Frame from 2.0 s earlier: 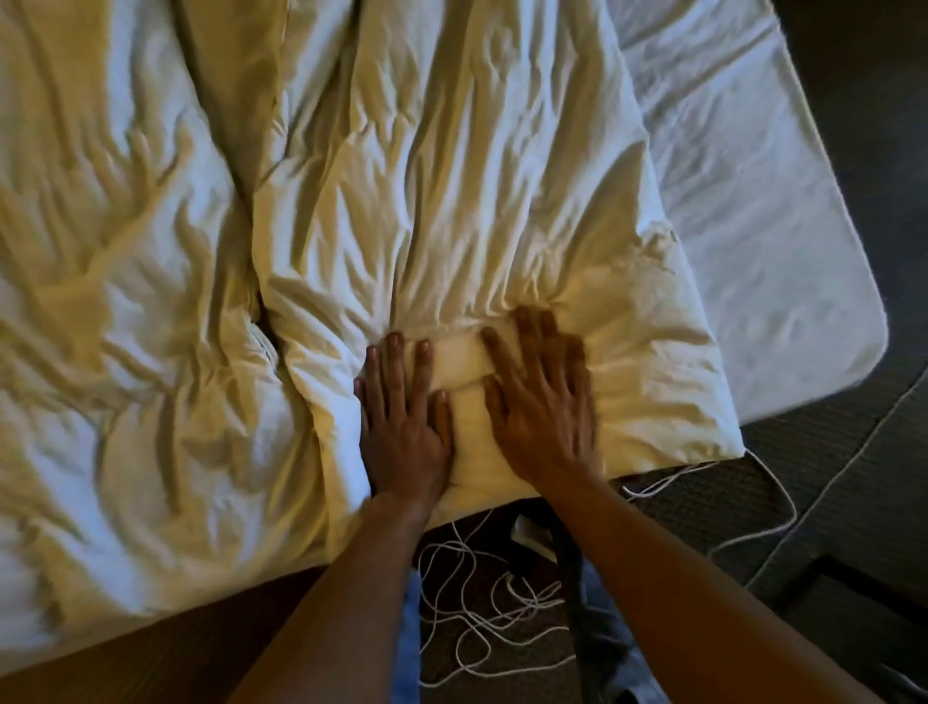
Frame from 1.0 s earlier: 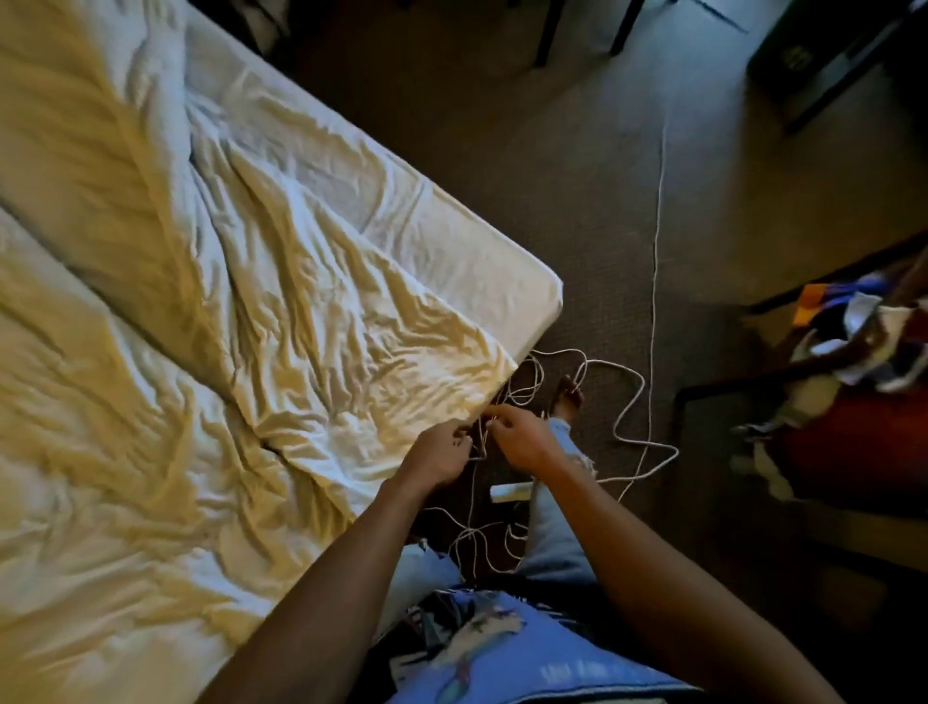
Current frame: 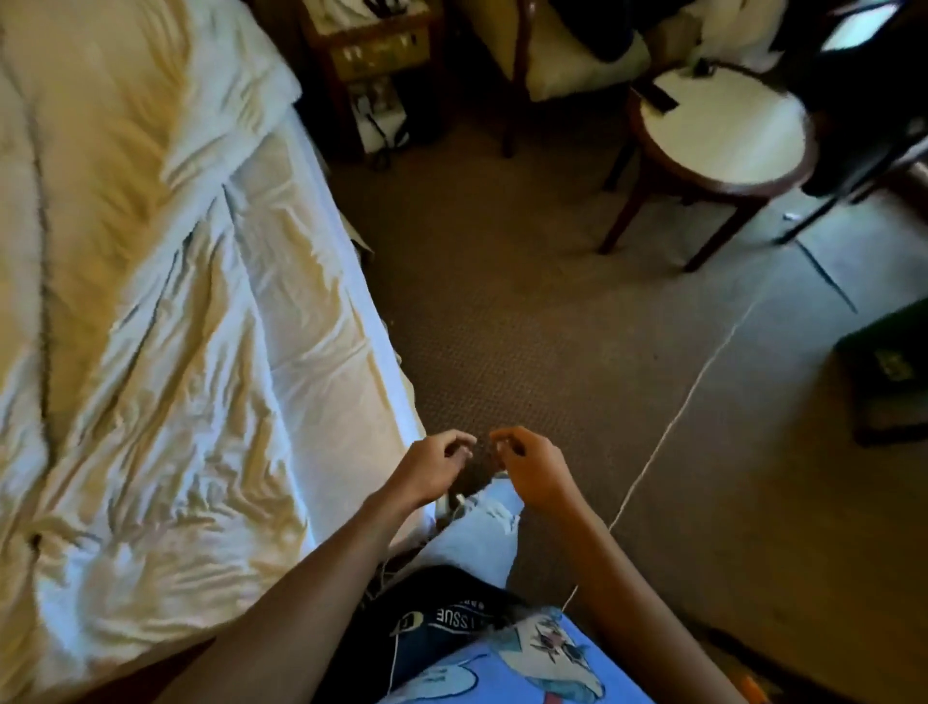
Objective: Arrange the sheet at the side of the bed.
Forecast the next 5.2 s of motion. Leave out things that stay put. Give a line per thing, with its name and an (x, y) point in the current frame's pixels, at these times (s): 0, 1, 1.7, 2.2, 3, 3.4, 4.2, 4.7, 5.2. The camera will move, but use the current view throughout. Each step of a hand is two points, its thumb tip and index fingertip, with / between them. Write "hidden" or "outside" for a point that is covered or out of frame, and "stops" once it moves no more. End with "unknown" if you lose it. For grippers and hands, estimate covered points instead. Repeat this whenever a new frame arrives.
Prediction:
white duvet sheet: (109, 305) (109, 305) (109, 305) (109, 305) (37, 10) outside outside outside outside
left hand: (466, 451)/(477, 446) (377, 122)/(383, 124) (275, 30)/(281, 35) (239, 113)/(259, 126) (113, 14)/(131, 34) outside/(26, 11) outside/(14, 2) (4, 3)/(11, 20) outside
right hand: (503, 445)/(490, 438) (414, 105)/(404, 110) (298, 7)/(290, 7) (270, 76)/(282, 92) outside outside outside outside outside

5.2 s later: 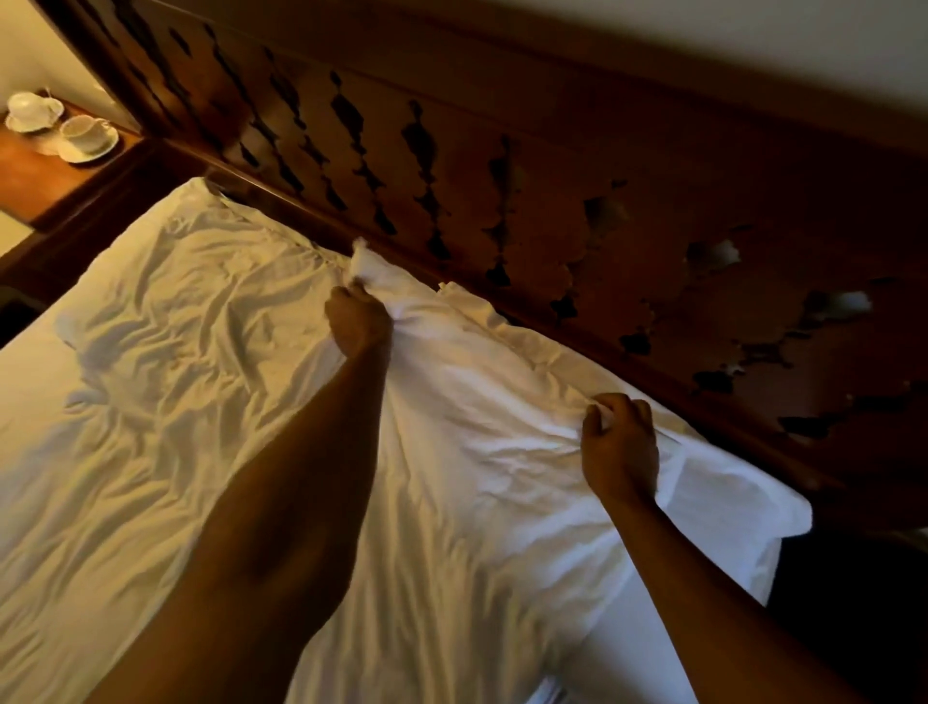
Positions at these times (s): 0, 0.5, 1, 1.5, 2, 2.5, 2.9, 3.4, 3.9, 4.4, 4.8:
white duvet sheet: (232, 435) (289, 421) (316, 438) (332, 462) (299, 528) outside outside outside outside outside (168, 693)
left hand: (354, 283)/(355, 296) (399, 316)/(362, 304) (454, 374)/(431, 343) (454, 433)/(439, 394) (486, 489)/(466, 447) outside outside outside outside outside outside
right hand: (595, 413)/(598, 406) (578, 443)/(600, 406) (534, 458)/(549, 418) (537, 469)/(555, 426) (566, 506)/(574, 462) outside outside outside outside outside outside

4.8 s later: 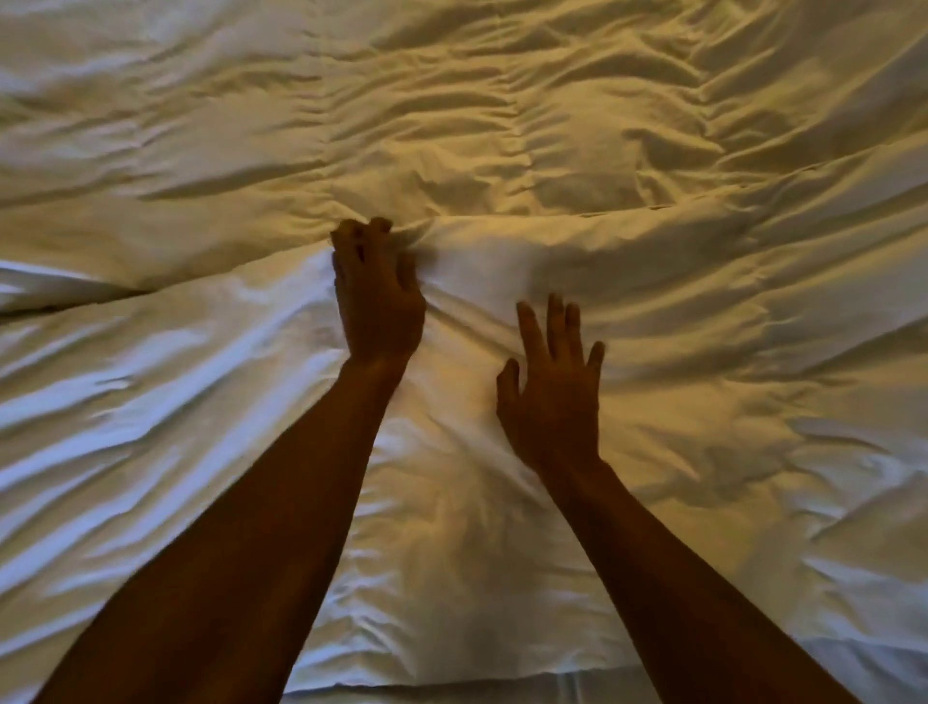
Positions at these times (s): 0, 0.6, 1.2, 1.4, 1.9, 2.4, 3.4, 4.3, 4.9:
white duvet sheet: (464, 276) (474, 271) (459, 324) (463, 321) (548, 294) (540, 277) (507, 250) (283, 325) (318, 283)
left hand: (403, 252)/(385, 225) (466, 300)/(448, 254) (448, 519)/(434, 471) (449, 516)/(434, 468) (685, 474)/(679, 417) (749, 369)/(740, 306) (727, 344)/(725, 298) (153, 668)/(138, 611) (100, 394)/(73, 344)
right hand: (511, 361)/(531, 301) (496, 299)/(510, 251) (472, 513)/(477, 461) (474, 507)/(481, 457) (741, 508)/(771, 462) (770, 437)/(802, 388) (776, 339)/(795, 304) (204, 689)/(217, 624) (110, 405)/(127, 352)

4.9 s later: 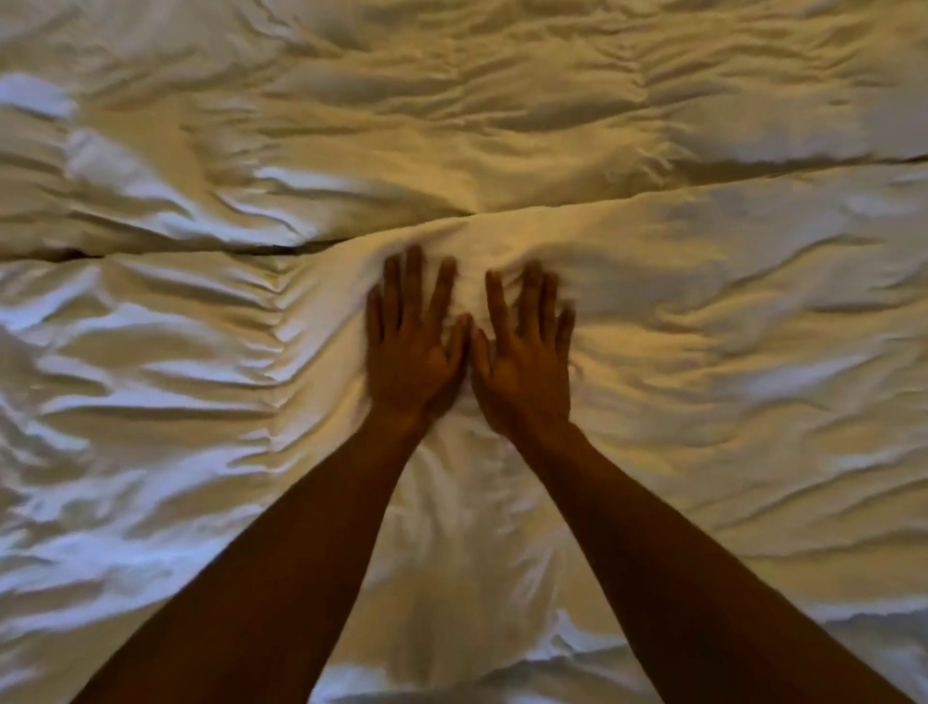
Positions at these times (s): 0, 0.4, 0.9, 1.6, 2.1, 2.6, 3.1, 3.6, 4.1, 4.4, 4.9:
white duvet sheet: (536, 247) (472, 251) (399, 255) (351, 275) (450, 264) (589, 202) stops
left hand: (455, 320)/(434, 268) (454, 305)/(441, 264) (322, 388)/(299, 339) (298, 290)/(262, 250) (351, 487)/(340, 440) outside unknown
right hand: (480, 329)/(501, 275) (475, 303)/(487, 258) (380, 391)/(391, 334) (341, 301)/(337, 257) (385, 508)/(389, 464) outside outside unknown

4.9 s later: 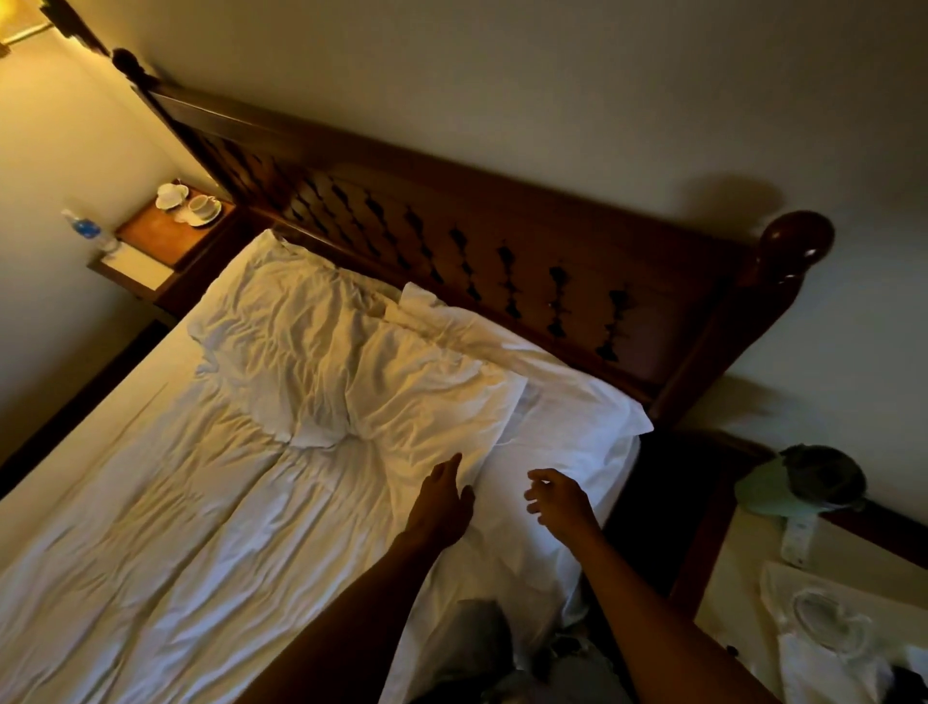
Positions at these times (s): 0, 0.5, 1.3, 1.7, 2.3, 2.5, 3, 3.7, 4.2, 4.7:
white duvet sheet: (246, 494) (246, 494) (307, 448) (303, 436) (314, 417) (314, 411) (301, 417) (224, 469) (222, 417) (232, 390)
left hand: (469, 483)/(451, 450) (473, 412)/(459, 386) (431, 390)/(413, 372) (411, 352)/(372, 332) (415, 359)/(396, 340) (439, 404)/(424, 379) (491, 415)/(464, 408) (284, 294)/(284, 299) (227, 264)/(226, 269) (220, 270)/(219, 273)
right hand: (537, 488)/(525, 481) (513, 400)/(508, 393) (519, 401)/(512, 397) (461, 423)/(478, 382) (470, 424)/(490, 383) (498, 404)/(508, 381) (483, 381)/(494, 374) (366, 297)/(357, 262) (326, 291)/(331, 263) (344, 307)/(361, 295)

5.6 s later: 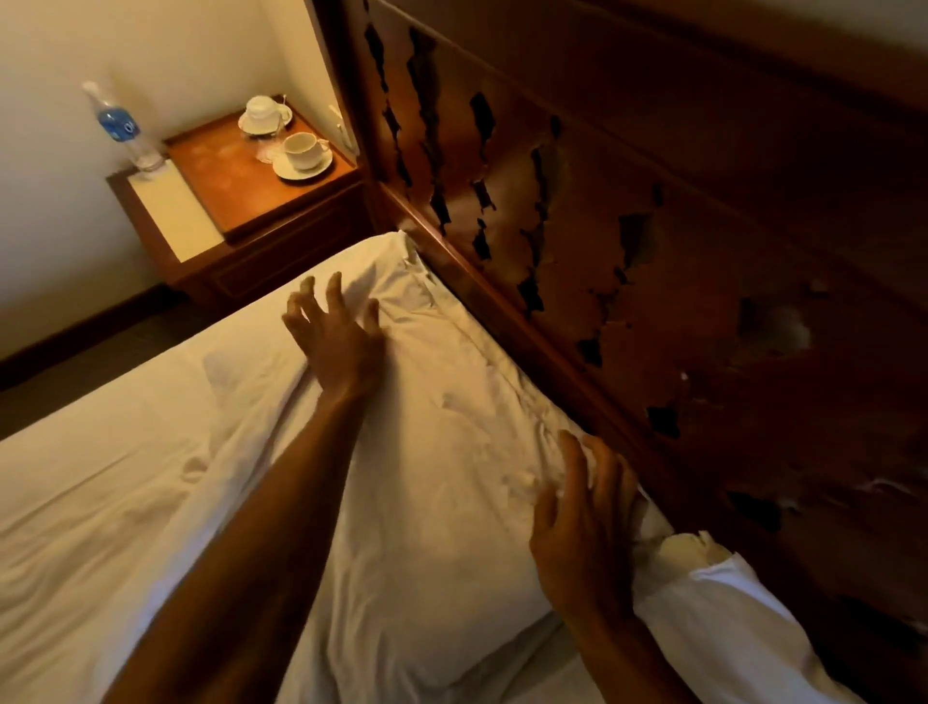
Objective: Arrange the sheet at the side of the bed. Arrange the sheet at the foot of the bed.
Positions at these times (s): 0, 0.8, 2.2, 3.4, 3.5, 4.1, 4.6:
white duvet sheet: (290, 508) (336, 493) outside stops
left hand: (372, 305)/(342, 284) (437, 347)/(410, 322) unknown
right hand: (554, 496)/(564, 445) (481, 468)/(492, 423) unknown

